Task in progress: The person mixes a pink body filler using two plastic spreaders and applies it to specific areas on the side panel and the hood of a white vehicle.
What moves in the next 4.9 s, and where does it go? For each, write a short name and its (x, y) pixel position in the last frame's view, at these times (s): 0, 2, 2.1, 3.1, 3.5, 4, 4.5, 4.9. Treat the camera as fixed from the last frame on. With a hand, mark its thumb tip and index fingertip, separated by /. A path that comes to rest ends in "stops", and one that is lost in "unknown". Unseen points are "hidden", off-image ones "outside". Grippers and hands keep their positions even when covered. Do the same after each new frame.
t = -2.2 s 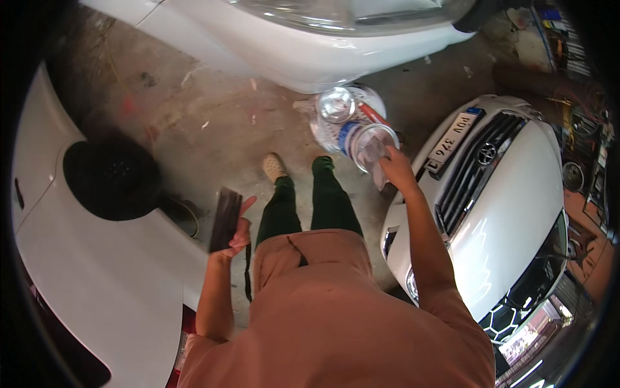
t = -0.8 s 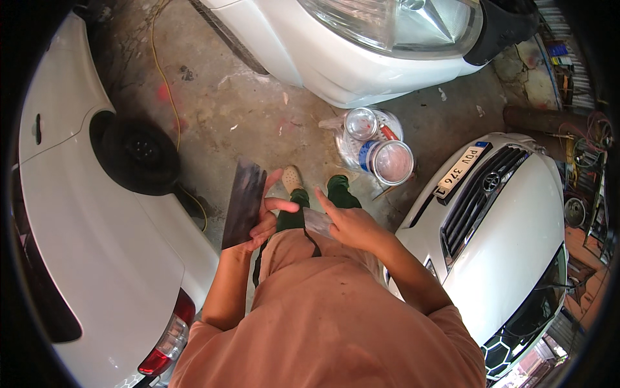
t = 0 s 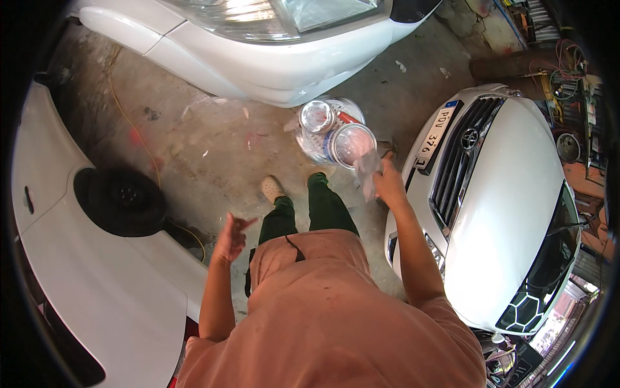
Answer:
dark gray filler spreader: (226, 236) (279, 175) (283, 171) (369, 137) (347, 158) (319, 283) (307, 291) (294, 288)
pale gray filler spreader: (367, 175) (360, 161) (364, 161) (400, 150) (415, 188) (356, 281) (355, 282) (375, 263)
left hand: (226, 212)/(243, 222) (275, 171)/(276, 171) (280, 167)/(281, 167) (358, 129)/(364, 129) (313, 152)/(331, 139) (298, 281)/(307, 252) (286, 288)/(296, 264) (272, 295)/(280, 271)
right hand: (376, 174)/(377, 164) (370, 161)/(371, 155) (373, 162)/(374, 156) (420, 165)/(414, 139) (447, 199)/(448, 195) (353, 287)/(343, 291) (362, 288)/(338, 296) (390, 275)/(361, 275)

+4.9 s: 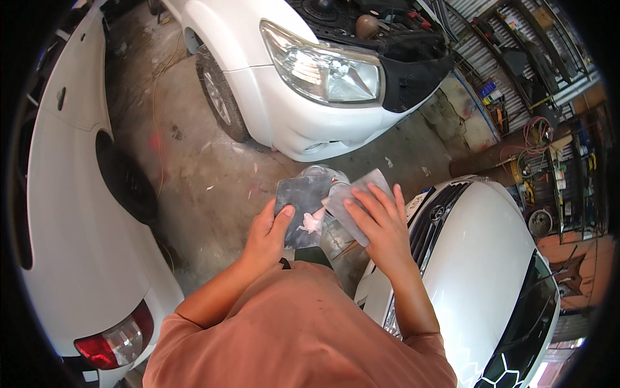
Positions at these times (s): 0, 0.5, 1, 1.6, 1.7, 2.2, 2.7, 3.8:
dark gray filler spreader: (301, 210) (309, 198) (295, 211) (290, 228) (294, 234) (293, 207) stops
pale gray filler spreader: (357, 206) (323, 245) (330, 245) (338, 238) (336, 236) (350, 230) (358, 226) (331, 236)
left hand: (287, 206)/(294, 199) (295, 201)/(296, 192) (283, 204)/(289, 196) (286, 219)/(287, 205) (291, 225)/(291, 209) (279, 200)/(282, 192) (285, 203)/(288, 193) (282, 202)/(282, 193)
right hand: (367, 229)/(349, 206) (329, 264)/(309, 250) (336, 259)/(322, 238) (344, 227)/(342, 209) (341, 227)/(338, 208) (346, 243)/(351, 227) (359, 245)/(350, 221) (334, 249)/(323, 230)

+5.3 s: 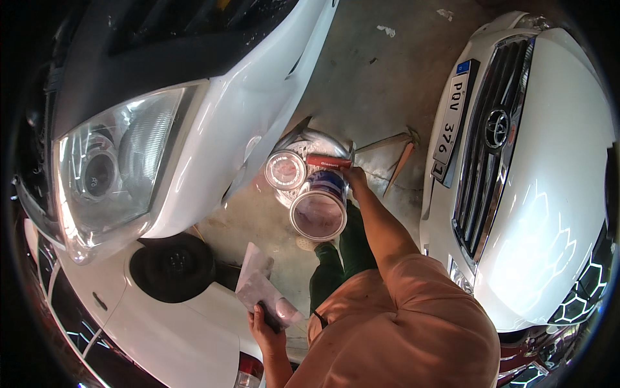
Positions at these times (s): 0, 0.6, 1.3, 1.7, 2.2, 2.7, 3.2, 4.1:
dark gray filler spreader: (270, 304) (272, 323) (257, 364) (274, 383) outside outside outside (275, 365)
pale gray filler spreader: (254, 268) (254, 294) (227, 354) (242, 376) outside outside outside (251, 356)
red hardener tube: (328, 161) (349, 187) (312, 375) outside outside outside outside outside
left hand: (254, 307)/(255, 297) (260, 329)/(259, 314) (248, 369)/(246, 355) (265, 387)/(264, 374) outside/(276, 387) outside outside (264, 368)/(265, 357)
right hand: (338, 170)/(345, 169) (363, 187)/(371, 178) (300, 375)/(294, 364) outside outside outside outside outside

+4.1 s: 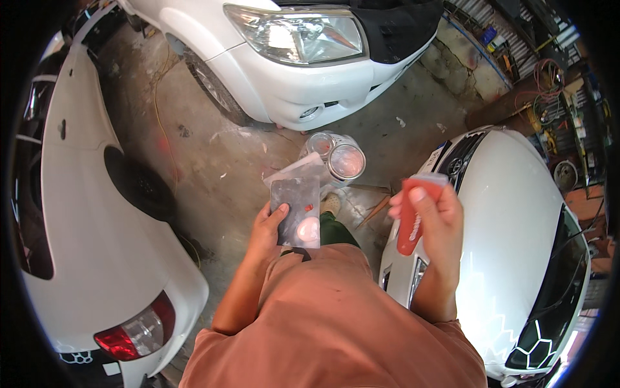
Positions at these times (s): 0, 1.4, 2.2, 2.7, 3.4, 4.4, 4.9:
dark gray filler spreader: (295, 211) (300, 183) (258, 221) (176, 245) (166, 239) (157, 246) (174, 258)
pale gray filler spreader: (295, 171) (294, 163) (235, 174) (187, 209) (197, 263) (210, 260) (212, 210)
red hardener tube: (417, 213) (342, 170) hidden hidden hidden hidden hidden
left hand: (285, 204)/(291, 197) (294, 176)/(288, 179) (240, 220)/(246, 210) (166, 250)/(169, 238) (157, 245)/(158, 233) (153, 257)/(150, 244) (162, 260)/(163, 247)
right hand: (413, 189)/(403, 188) (357, 170)/(362, 174) (260, 158)/(243, 164) (213, 218)/(181, 225) (224, 291)/(194, 284) (231, 272)/(209, 278) (234, 230)/(204, 235)

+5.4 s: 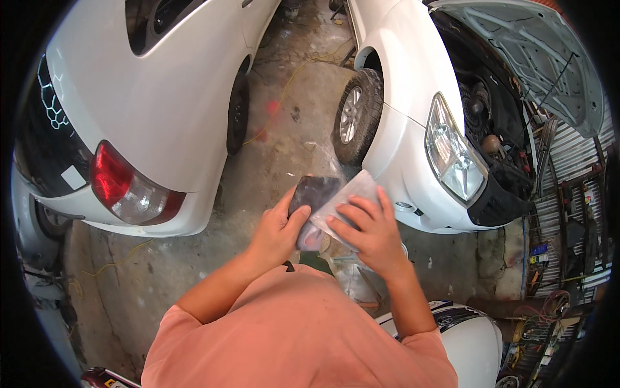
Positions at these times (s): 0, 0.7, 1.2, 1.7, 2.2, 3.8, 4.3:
dark gray filler spreader: (313, 206) (296, 203) (317, 208) (299, 191) (296, 201) (308, 210) (287, 187)
pale gray filler spreader: (347, 209) (359, 204) (353, 207) (328, 237) (358, 207) (351, 203) (316, 235)
left hand: (301, 203)/(302, 182) (287, 195)/(290, 184) (307, 203)/(308, 182) (289, 186)/(290, 173) (289, 193)/(290, 178) (294, 202)/(298, 184) (276, 182)/(279, 170)
right hand: (348, 238)/(327, 225) (357, 228)/(342, 213) (351, 237)/(337, 224) (329, 261)/(320, 245) (354, 235)/(340, 222) (351, 231)/(334, 216) (316, 263)/(304, 246)

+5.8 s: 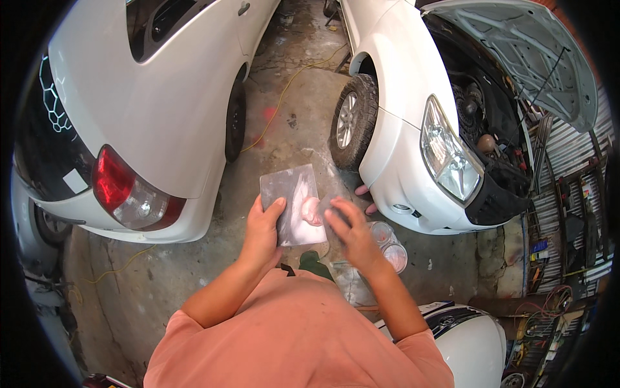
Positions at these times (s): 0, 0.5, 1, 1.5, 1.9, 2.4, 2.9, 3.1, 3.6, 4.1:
dark gray filler spreader: (293, 206) (289, 201) (296, 182) (289, 203) (296, 211) (287, 175) (291, 205) (294, 200) (295, 181) (288, 204)
pale gray filler spreader: (334, 219) (332, 217) (322, 242) (349, 211) (342, 215) (324, 238) (336, 218) (335, 213) (317, 239) (357, 205)
left hand: (282, 198)/(285, 187) (283, 200)/(285, 182) (286, 187)/(284, 170) (277, 197)/(279, 183) (286, 200)/(289, 183) (277, 184)/(278, 172) (281, 198)/(282, 183) (283, 196)/(283, 179) (283, 186)/(281, 176) (278, 195)/(280, 182)
right hand: (331, 238)/(321, 221) (343, 241)/(325, 230) (327, 264)/(312, 253) (348, 233)/(332, 219) (346, 238)/(329, 225) (323, 267)/(310, 252) (344, 238)/(328, 228) (340, 241)/(324, 228) (320, 264)/(306, 253) (354, 222)/(342, 205)

